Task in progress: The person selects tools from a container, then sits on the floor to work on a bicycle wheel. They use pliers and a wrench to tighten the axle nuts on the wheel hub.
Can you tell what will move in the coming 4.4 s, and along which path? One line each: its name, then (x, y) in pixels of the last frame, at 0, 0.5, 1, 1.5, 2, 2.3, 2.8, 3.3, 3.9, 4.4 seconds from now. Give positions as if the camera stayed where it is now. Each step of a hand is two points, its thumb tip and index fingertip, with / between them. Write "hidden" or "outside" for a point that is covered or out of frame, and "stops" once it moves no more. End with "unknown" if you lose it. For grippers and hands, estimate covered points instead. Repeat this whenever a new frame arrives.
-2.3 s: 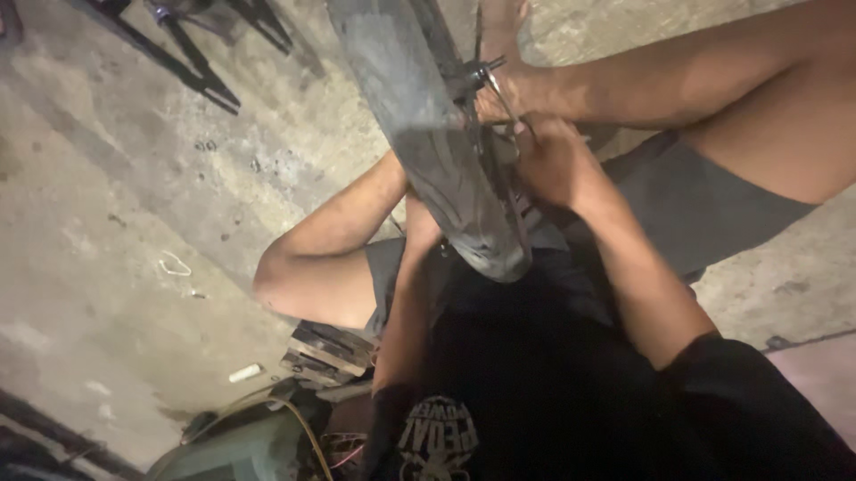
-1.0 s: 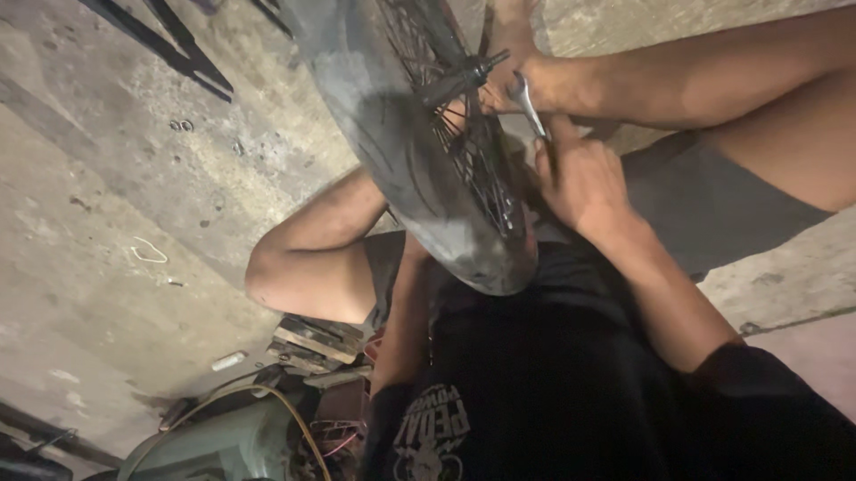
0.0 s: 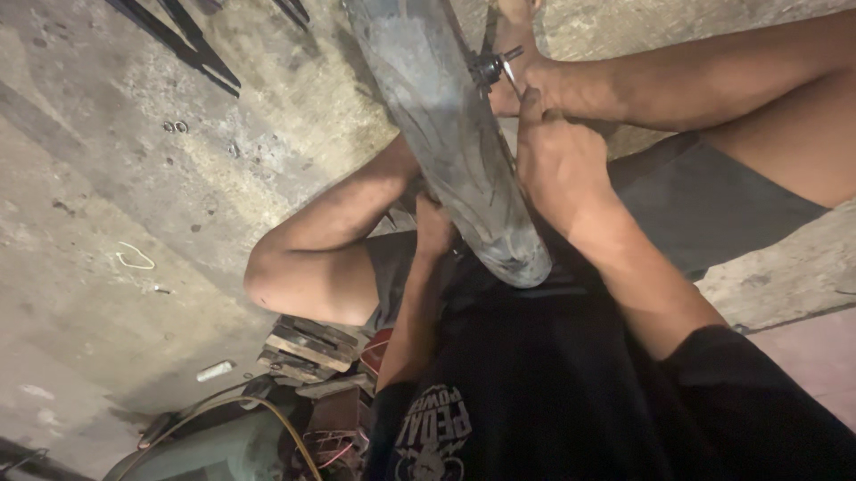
spoked bicycle wheel with grey tyre: (441, 100) (428, 94) (431, 101) (429, 90) (420, 81) (421, 79) (394, 120) (413, 111) (482, 77) (469, 83)
silver combination wrench: (516, 91) (516, 89) (514, 94) (514, 89) (505, 76) (501, 75) (469, 49) (488, 57) hidden hidden
locking pliers with black grip: hidden hidden hidden hidden hidden hidden hidden hidden (416, 160) (416, 131)
left hand: (464, 199)/(465, 193) (458, 196)/(452, 175) (468, 213)/(458, 190) (462, 190)/(459, 172) (450, 186)/(456, 170) (450, 189)/(455, 176) (437, 244)/(432, 225) (437, 218)/(437, 211) (441, 173)/(439, 170) (430, 130)/(437, 138)
right hand: (531, 136)/(539, 89) (518, 146)/(535, 77) (522, 144)/(532, 87) (519, 132)/(527, 85) (506, 103)/(507, 78) (494, 90)/(499, 79) (468, 51)/(473, 51) (480, 3)/outside outside (562, 104)/(562, 71)

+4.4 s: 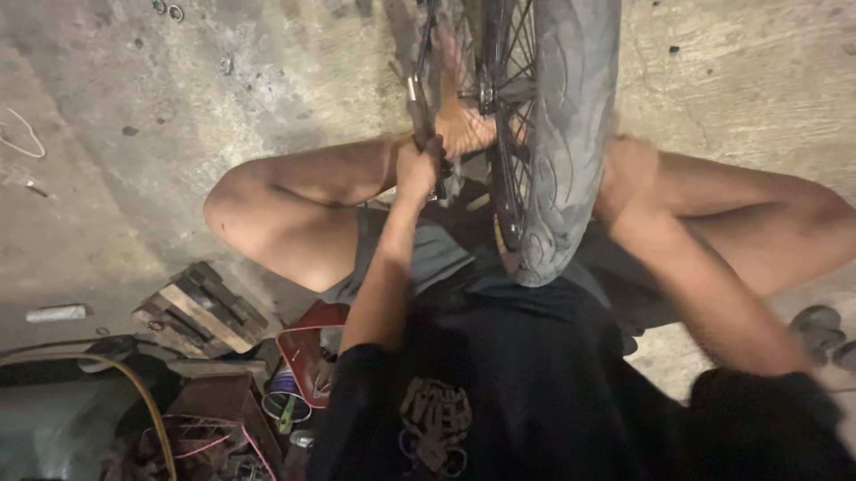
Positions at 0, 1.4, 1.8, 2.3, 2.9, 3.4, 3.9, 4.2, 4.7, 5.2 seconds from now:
spoked bicycle wheel with grey tyre: (548, 96) (562, 84) (582, 61) stops
locking pliers with black grip: (425, 134) (420, 198) (377, 169) (334, 130) (358, 132) (381, 133) (389, 161) (446, 150) (456, 164) (462, 137)
left hand: (439, 137)/(441, 148) (418, 246)/(427, 222) (378, 252)/(400, 210) (396, 206)/(396, 147) (427, 204)/(427, 155) (452, 208)/(450, 157) (422, 215)/(410, 172) (461, 210)/(444, 177) (466, 220)/(431, 200) (469, 203)/(448, 148)
right hand: (574, 157)/(580, 131) (567, 161)/(567, 151) (643, 250)/(639, 242) (466, 276)/(491, 244) (503, 246)/(490, 227) (516, 252)/(523, 205) (482, 239)/(527, 155) (469, 174)/(472, 144) (477, 172)/(445, 178) (474, 138)/(457, 133)

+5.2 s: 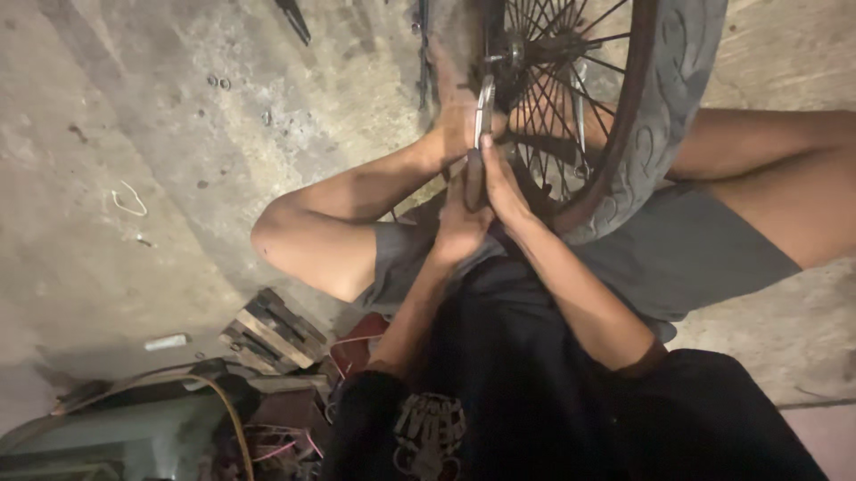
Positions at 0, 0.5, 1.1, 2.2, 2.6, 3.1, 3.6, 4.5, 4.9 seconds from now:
spoked bicycle wheel with grey tyre: (582, 53) (582, 53) (582, 53) (561, 66) (561, 65) (559, 70) (561, 69) (573, 188) (573, 188)
locking pliers with black grip: (479, 144) (450, 171) (445, 137) (466, 135) (469, 134) (469, 136) (472, 133) (474, 122) (484, 129)
left hand: (493, 206)/(466, 157) (471, 208)/(469, 185) (466, 190)/(472, 173) (490, 185)/(479, 159) (496, 185)/(486, 160) (496, 185)/(485, 167) (496, 179)/(486, 172) (497, 163)/(480, 141) (504, 169)/(486, 146)
right hand: (489, 143)/(476, 141) (457, 161)/(446, 172) (499, 287)/(527, 228) (548, 184)/(615, 137) (550, 185)/(612, 137) (552, 188)/(613, 138) (553, 186)/(616, 138) (460, 172)/(464, 182) (474, 176)/(478, 163)

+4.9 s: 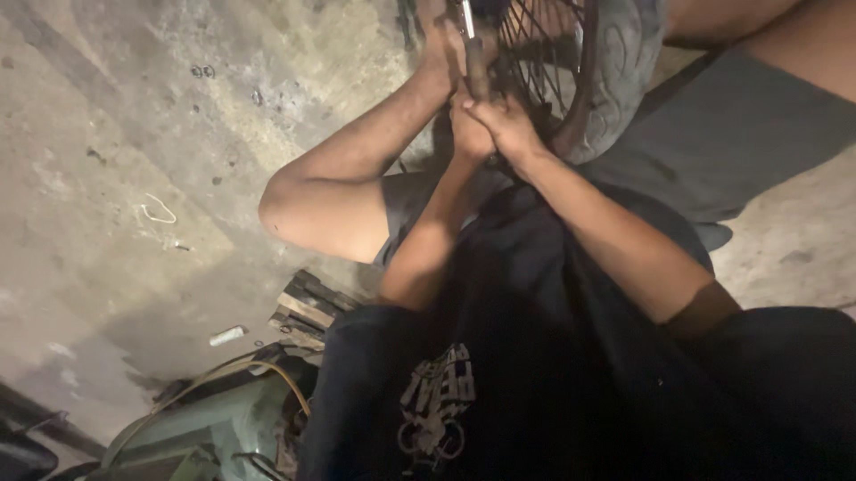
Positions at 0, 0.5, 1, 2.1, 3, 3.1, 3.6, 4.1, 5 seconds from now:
locking pliers with black grip: (473, 51) (492, 56) (483, 82) (478, 109) (352, 118) (357, 116) (373, 109) (376, 105) (380, 105)
left hand: (504, 90)/(481, 70) (514, 88)/(486, 72) (499, 83)/(489, 84) (501, 139)/(504, 127) (428, 138)/(417, 101) (433, 134)/(430, 113) (449, 121)/(419, 77) (461, 117)/(433, 85) (461, 99)/(449, 97)
right hand: (471, 106)/(476, 93) (487, 101)/(500, 77) (486, 108)/(479, 96) (527, 158)/(518, 141) (470, 208)/(459, 202) (466, 213)/(457, 204) (482, 204)/(481, 185) (494, 193)/(496, 201) (517, 162)/(492, 178)

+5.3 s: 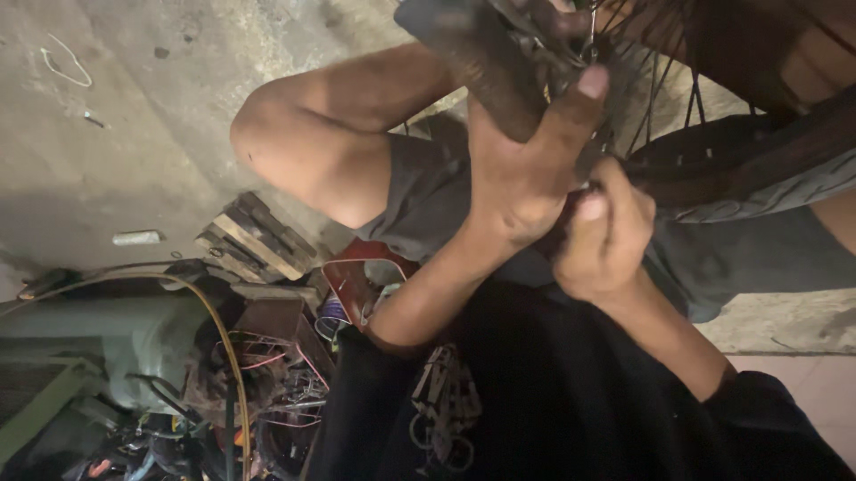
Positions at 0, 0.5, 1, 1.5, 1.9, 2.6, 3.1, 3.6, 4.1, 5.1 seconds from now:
locking pliers with black grip: (481, 56) (483, 55) (504, 60) (507, 63) (488, 62) (507, 45) (550, 32) (581, 45) (571, 45) (572, 24)
left hand: (601, 75)/(575, 57) (583, 76)/(568, 56) (602, 69)/(556, 43) (602, 74)/(556, 42) (587, 75)/(568, 63) (575, 74)/(566, 46) (561, 100)/(540, 67) (580, 112)/(544, 73) (573, 114)/(539, 85) (589, 58)/(558, 49)
right hand: (595, 189)/(573, 186) (602, 187)/(571, 183) (565, 179)/(575, 151) (570, 183)/(583, 161) (578, 195)/(558, 191) (566, 213)/(588, 173) (567, 126)/(543, 103) (597, 123)/(550, 104) (582, 130)/(541, 107) (501, 127)/(507, 100)

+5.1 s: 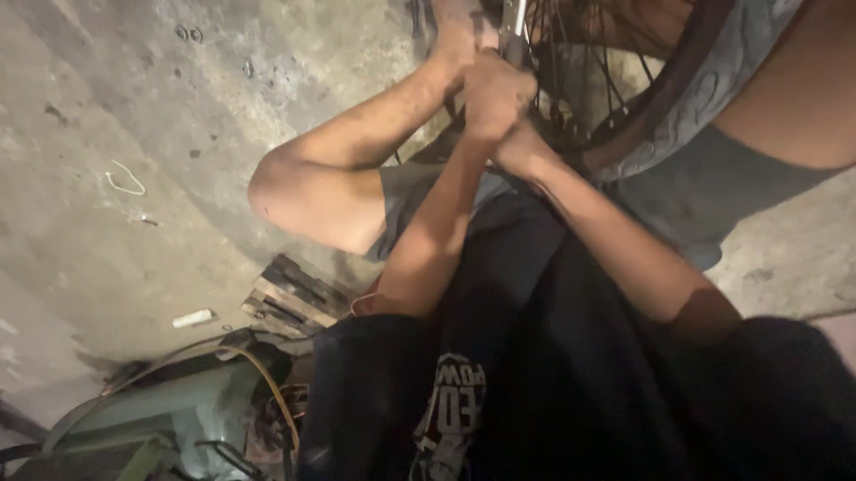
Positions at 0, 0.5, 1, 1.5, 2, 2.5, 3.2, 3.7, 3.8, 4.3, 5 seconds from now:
spoked bicycle wheel with grey tyre: (635, 53) (635, 53) (580, 128) (576, 111) (569, 111) (551, 88) outside outside outside outside (405, 5)
locking pliers with black grip: (514, 43) hidden hidden hidden hidden hidden hidden (393, 114) (396, 116) (412, 124) (411, 130)
right hand: (478, 143)/(479, 120) (470, 133)/(475, 112) (458, 144)/(461, 128) (452, 147)/(450, 129) (454, 146)/(450, 128) (455, 158)/(462, 126) (734, 106)/(734, 51) (509, 7)/outside outside outside (511, 25)/(512, 4)

